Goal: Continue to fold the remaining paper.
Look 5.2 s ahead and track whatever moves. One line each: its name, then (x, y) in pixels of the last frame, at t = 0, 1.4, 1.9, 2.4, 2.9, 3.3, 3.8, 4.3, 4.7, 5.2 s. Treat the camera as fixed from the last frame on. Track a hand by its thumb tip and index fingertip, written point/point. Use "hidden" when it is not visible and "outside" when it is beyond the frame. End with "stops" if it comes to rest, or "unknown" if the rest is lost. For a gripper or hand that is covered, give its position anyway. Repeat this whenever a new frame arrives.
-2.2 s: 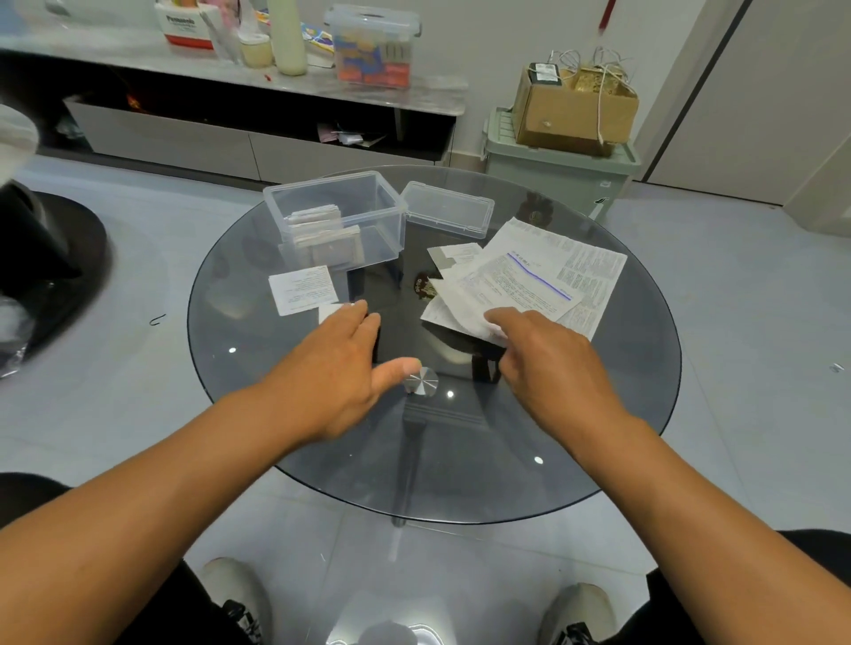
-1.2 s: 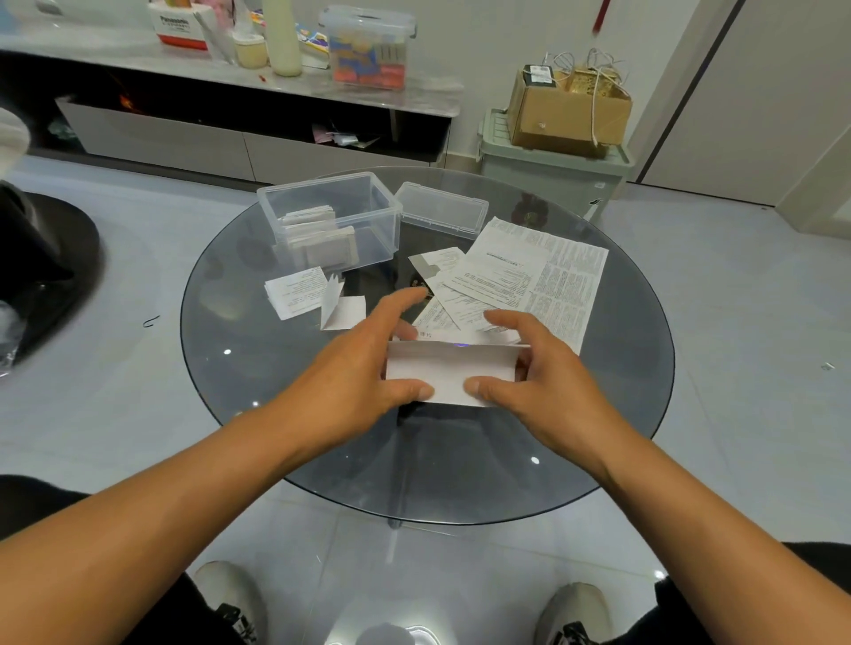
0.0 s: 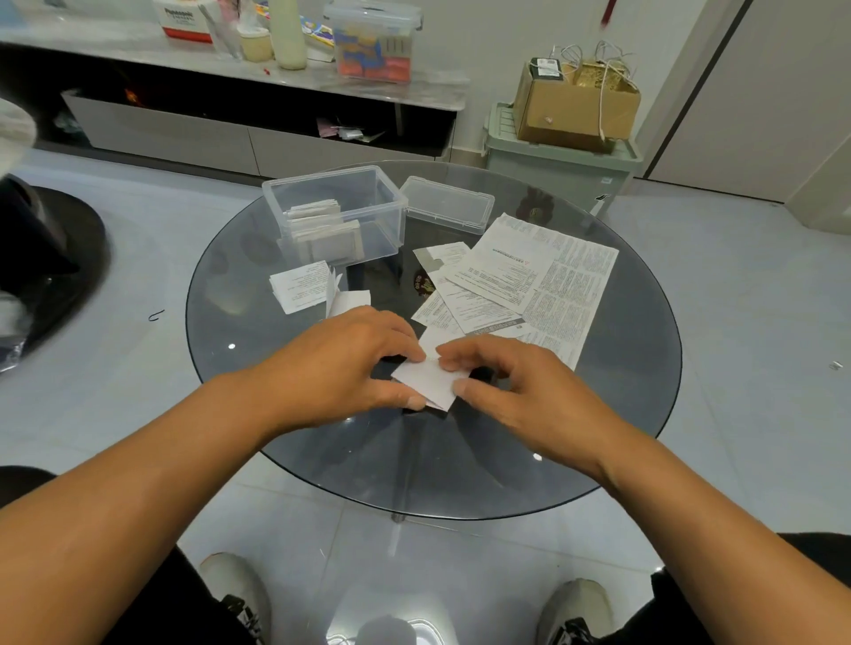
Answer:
paper leaflet with blue stripe: (432, 376) (413, 322) (368, 295) (359, 300) stops
white paper leaflet: (459, 289) (459, 289) (472, 276) (457, 345) (464, 371) (460, 375) (470, 378) (461, 366) (458, 376) (463, 380)
left hand: (426, 400)/(430, 356) (391, 342)/(433, 328) (340, 329)/(370, 315) (436, 365)/(454, 291) (447, 384)/(463, 319) (454, 422)/(459, 367) (443, 368)/(449, 375) (451, 379)/(452, 347) (439, 391)/(454, 352) (444, 375)/(430, 370)
right hand: (457, 383)/(439, 352) (492, 323)/(492, 298) (483, 307)/(496, 316) (489, 353)/(476, 346) (474, 387)/(475, 325) (476, 376)/(480, 337) (468, 401)/(460, 369) (448, 385)/(469, 346) (476, 351)/(490, 376) (466, 366)/(473, 320)

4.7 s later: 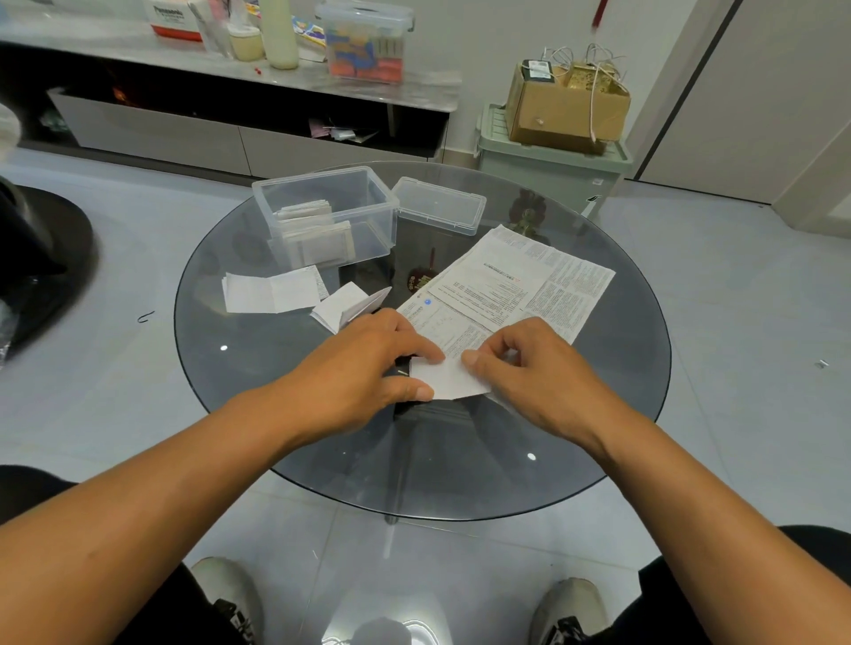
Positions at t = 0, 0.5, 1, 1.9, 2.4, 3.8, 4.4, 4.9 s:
white paper leaflet: (448, 376) (453, 381) (431, 358) (414, 362) (385, 314) (345, 315) stops
small printed leaflet: (491, 279) (491, 279) (491, 279) (491, 279) (491, 279) (461, 349) (458, 365) (462, 347)
large printed sheet with blue dot: (511, 302) (511, 302) (511, 302) (511, 302) (511, 302) (491, 386) (478, 450) (478, 450)
left hand: (430, 391)/(445, 353) (435, 376)/(421, 371) (441, 369)/(445, 366) (408, 317)/(407, 316) (372, 337)/(397, 333) (442, 442)/(469, 362) (433, 416)/(453, 358) (451, 370)/(437, 286)
right hand: (467, 351)/(481, 376) (457, 366)/(463, 321) (439, 373)/(439, 314) (449, 364)/(433, 359) (457, 390)/(458, 343) (489, 402)/(476, 376) (490, 387)/(490, 384) (477, 360)/(505, 289)

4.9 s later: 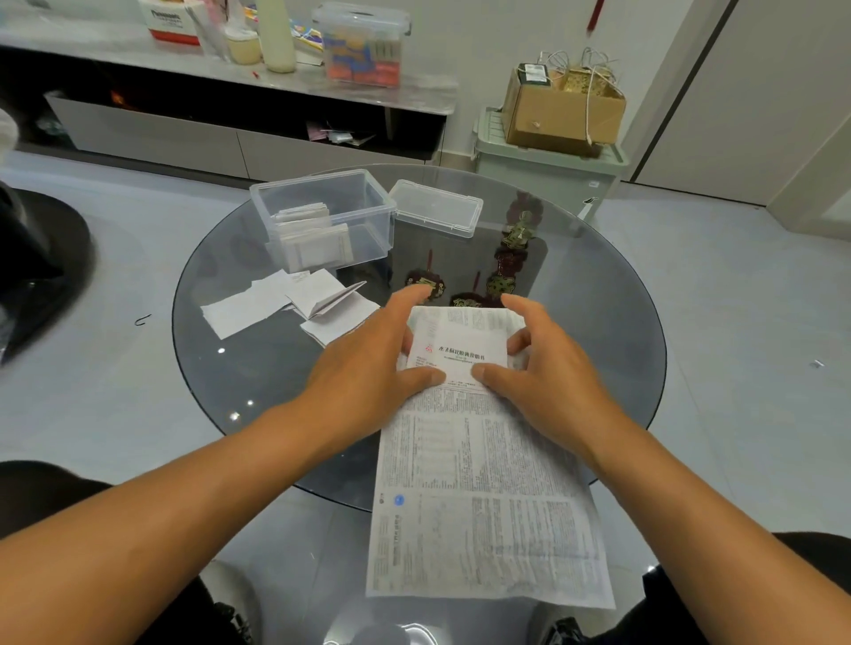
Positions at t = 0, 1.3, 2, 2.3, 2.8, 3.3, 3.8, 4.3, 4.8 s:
small printed leaflet: (459, 348) (445, 353) (455, 349) (452, 349) (466, 358) (392, 302) (384, 305) stops
large printed sheet with blue dot: (479, 450) (479, 450) (479, 450) (479, 450) (479, 450) (497, 441) (498, 428) (505, 391) (519, 353)
left hand: (448, 371)/(434, 289) (439, 366)/(439, 357) (449, 358)/(465, 330) (448, 366)/(449, 320) (422, 371)/(454, 352) (323, 345)/(349, 343) (433, 377)/(457, 357) (431, 345)/(425, 338) (435, 396)/(457, 346)
right hand: (474, 361)/(502, 291) (458, 393)/(447, 304) (457, 365)/(444, 315) (457, 357)/(465, 311) (481, 333)/(483, 338) (501, 346)/(504, 331) (552, 326)/(548, 321) (571, 336)/(574, 324) (572, 341)/(554, 329)

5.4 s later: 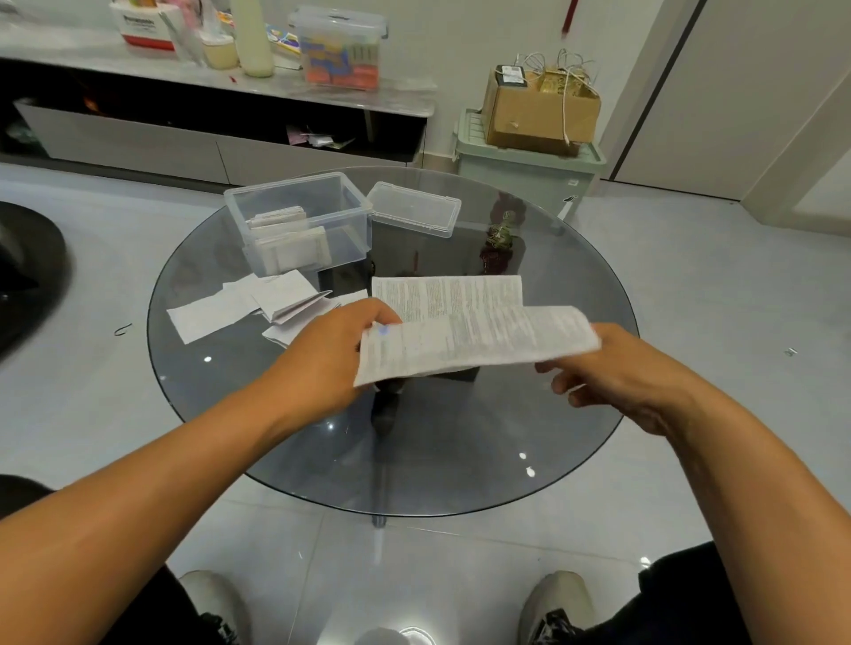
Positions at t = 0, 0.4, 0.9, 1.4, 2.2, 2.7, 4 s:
small printed leaflet: (350, 298) (350, 298) (350, 298) (350, 298) (350, 298) (350, 298) (343, 314)
large printed sheet with blue dot: (465, 332) (460, 320) (448, 321) (466, 353) (452, 348) (426, 367) (444, 346)
left hand: (389, 355)/(399, 338) (407, 357)/(374, 300) (409, 371)/(436, 344) (419, 350)/(421, 321) (440, 382)/(457, 322) (406, 384)/(427, 362) (382, 315)/(358, 290)
right hand: (528, 347)/(524, 349) (521, 367)/(551, 364) (453, 388)/(453, 341) (504, 340)/(509, 299) (511, 286)/(494, 283) (447, 369)/(444, 344) (449, 341)/(447, 344)

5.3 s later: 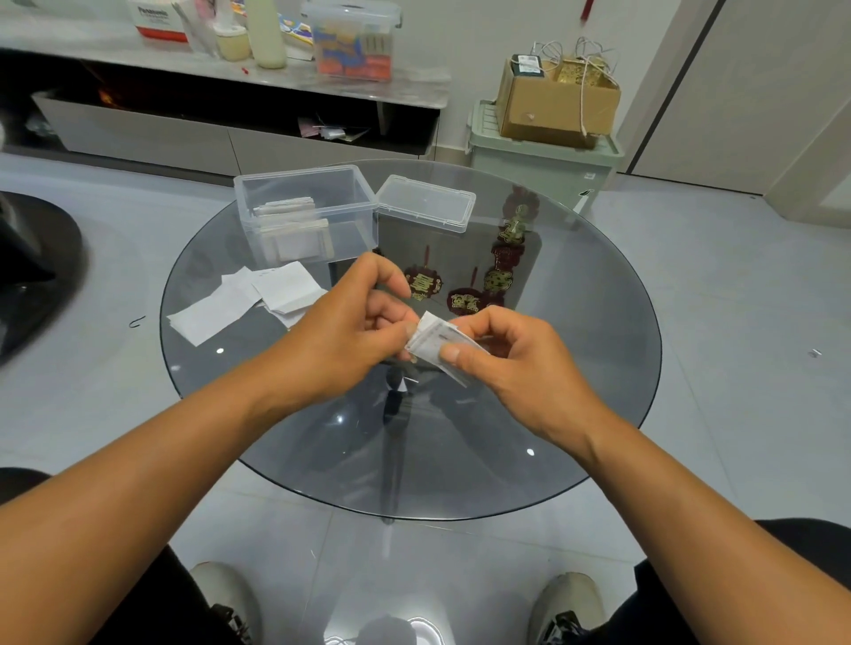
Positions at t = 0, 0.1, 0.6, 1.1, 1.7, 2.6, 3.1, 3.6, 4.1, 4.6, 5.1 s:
paper leaflet with blue stripe: (289, 286) (289, 286) (309, 288) (328, 293) (349, 316) (402, 325) hidden hidden hidden hidden hidden
white paper leaflet: (299, 313) (299, 313) (299, 313) (299, 313) (299, 313) (299, 313) (299, 313) (391, 352) (417, 355) hidden hidden
large printed sheet with blue dot: (448, 346) (450, 345) (446, 350) (449, 333) (456, 332) (451, 319) (465, 293) (482, 303) (452, 316) (424, 308) (437, 322)
folded white paper: (213, 313) (213, 313) (213, 313) (213, 313) (213, 313) (213, 313) (213, 313) (213, 313) (213, 313) (213, 313) (250, 312)
left hand: (409, 322)/(403, 299) (415, 324)/(413, 302) (330, 304)/(310, 275) (374, 355)/(367, 320) (367, 337)/(351, 293) (404, 308)/(405, 303) (413, 273)/(433, 266) (401, 347)/(384, 339) (424, 323)/(434, 322) (403, 328)/(410, 334) (266, 343)/(245, 304)
right hand: (445, 350)/(451, 346) (447, 349)/(458, 345) (446, 348)/(463, 361) (449, 333)/(469, 358) (453, 327)/(467, 351) (447, 300)/(429, 306) (465, 270)/(459, 291) (482, 279)/(476, 304) (448, 295)/(449, 280) (417, 300)/(415, 295) (437, 322)/(457, 337)

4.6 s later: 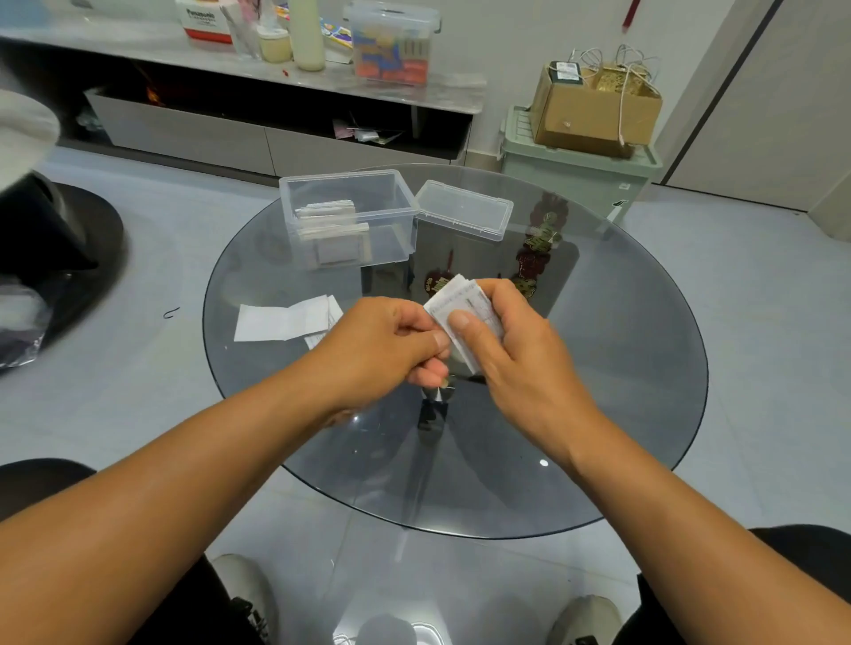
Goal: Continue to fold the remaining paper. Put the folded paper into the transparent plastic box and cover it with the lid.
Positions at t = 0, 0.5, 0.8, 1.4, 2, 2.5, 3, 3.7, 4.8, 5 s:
large printed sheet with blue dot: (465, 319) (475, 333) (484, 331) (481, 322) (483, 329) (458, 326) (450, 347) (545, 234) (443, 288) hidden
folded white paper: (282, 321) (297, 315) (339, 307) (455, 344) hidden hidden hidden hidden hidden hidden
folded printed paper slip: (327, 323) (327, 323) (327, 323) (327, 323) (351, 329) (436, 350) hidden hidden hidden hidden
transparent plastic box: (350, 219) (350, 219) (350, 219) (350, 219) (350, 219) (350, 219) (353, 217) (434, 309) (437, 319) (429, 315)
left hand: (443, 338)/(449, 345) (303, 344)/(283, 305) (343, 302)/(330, 311) (445, 346)/(443, 331) (360, 338)/(333, 317) (443, 355)/(455, 330) (362, 248)/(361, 191) (406, 325)/(429, 310) (445, 371)/(441, 310) (447, 350)/(429, 308)
right hand: (459, 311)/(457, 305) (475, 333)/(495, 349) (483, 314)/(494, 341) (478, 303)/(455, 307) (478, 323)/(482, 327) (463, 317)/(453, 294) (457, 347)/(474, 361) (545, 243)/(539, 237) (461, 281)/(473, 290) (453, 287)/(453, 297)

